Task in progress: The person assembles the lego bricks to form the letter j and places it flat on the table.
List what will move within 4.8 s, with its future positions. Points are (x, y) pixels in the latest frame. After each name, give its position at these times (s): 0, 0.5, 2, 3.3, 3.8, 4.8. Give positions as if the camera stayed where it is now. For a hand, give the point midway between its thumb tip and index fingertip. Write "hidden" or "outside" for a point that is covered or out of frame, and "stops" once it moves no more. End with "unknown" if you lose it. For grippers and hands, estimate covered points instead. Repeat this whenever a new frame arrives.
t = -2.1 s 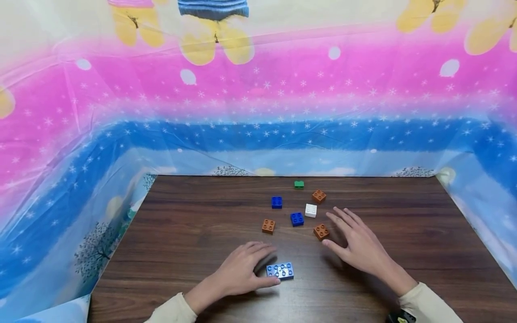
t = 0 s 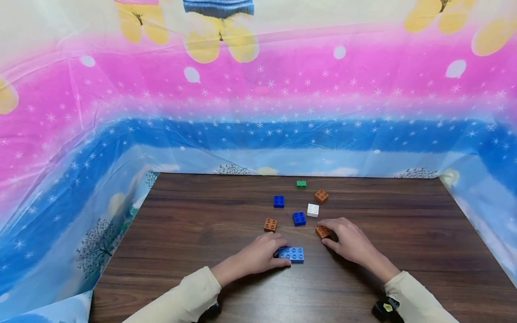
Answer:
orange 2x2 brick: (323, 231) (323, 232) (310, 243) (306, 245) stops
right hand: (311, 228) (312, 228) (300, 239) (296, 242) stops

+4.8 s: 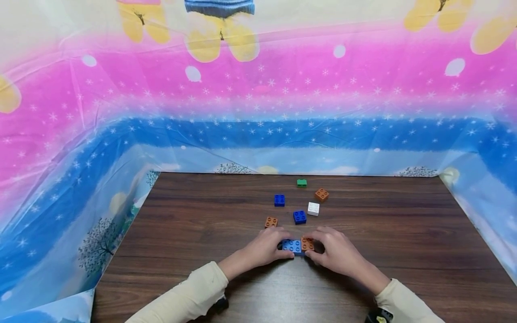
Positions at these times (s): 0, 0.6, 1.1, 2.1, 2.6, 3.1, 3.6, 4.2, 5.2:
orange 2x2 brick: (271, 222) (271, 222) (271, 222) (271, 222) (271, 224) (271, 224) (271, 222) (273, 229) (281, 242)
left hand: (289, 243) (289, 243) (288, 243) (270, 224) (270, 220) (270, 222) (269, 220) (272, 226) (280, 241)

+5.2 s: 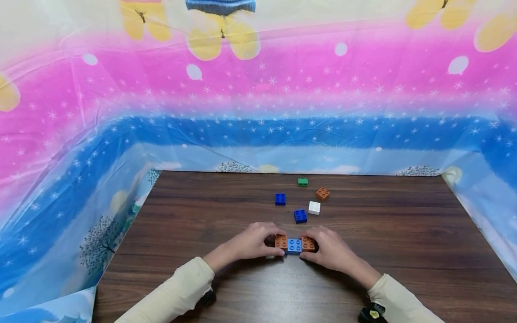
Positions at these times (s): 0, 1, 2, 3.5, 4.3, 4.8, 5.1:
left hand: (280, 239) (282, 240) (282, 241) (297, 241) stops
right hand: (292, 242) (293, 242) (292, 242) (319, 202) (317, 190) stops

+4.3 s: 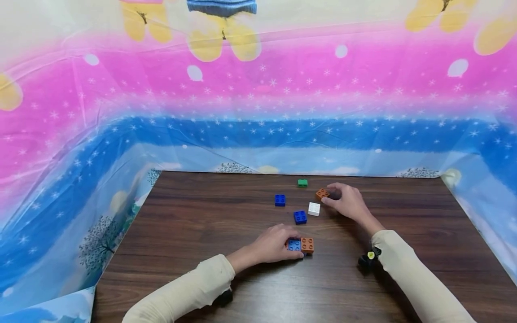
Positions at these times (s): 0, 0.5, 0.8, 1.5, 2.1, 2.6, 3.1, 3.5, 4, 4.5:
orange 2x2 brick: (322, 194) (323, 194) (323, 194) (327, 191) (325, 192) (318, 202) (312, 216) (310, 224) (309, 234) (309, 239)
right hand: (317, 191) (315, 193) (316, 193) (320, 190) (317, 192) (311, 201) (305, 214) (303, 222) (302, 231) (301, 235)

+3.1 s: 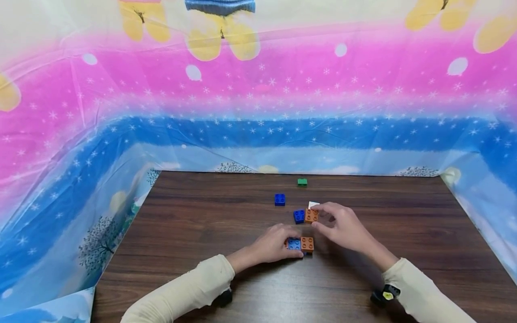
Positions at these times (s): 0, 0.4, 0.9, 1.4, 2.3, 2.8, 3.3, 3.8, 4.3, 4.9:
orange 2x2 brick: (312, 215) (310, 224) (309, 233) (309, 239) stops
right hand: (304, 213) (303, 222) (301, 230) (301, 234) (300, 236) (300, 237) (301, 238) (300, 238) (302, 233) (308, 215)

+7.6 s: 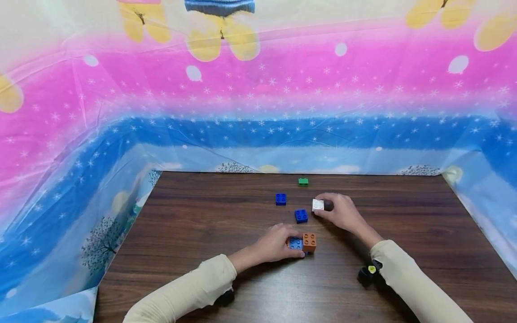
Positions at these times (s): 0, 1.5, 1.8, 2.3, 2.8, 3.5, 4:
white 2x2 brick: (318, 205) (311, 224) (311, 230) (311, 235) stops
right hand: (307, 203) (300, 221) (300, 227) (300, 233) stops

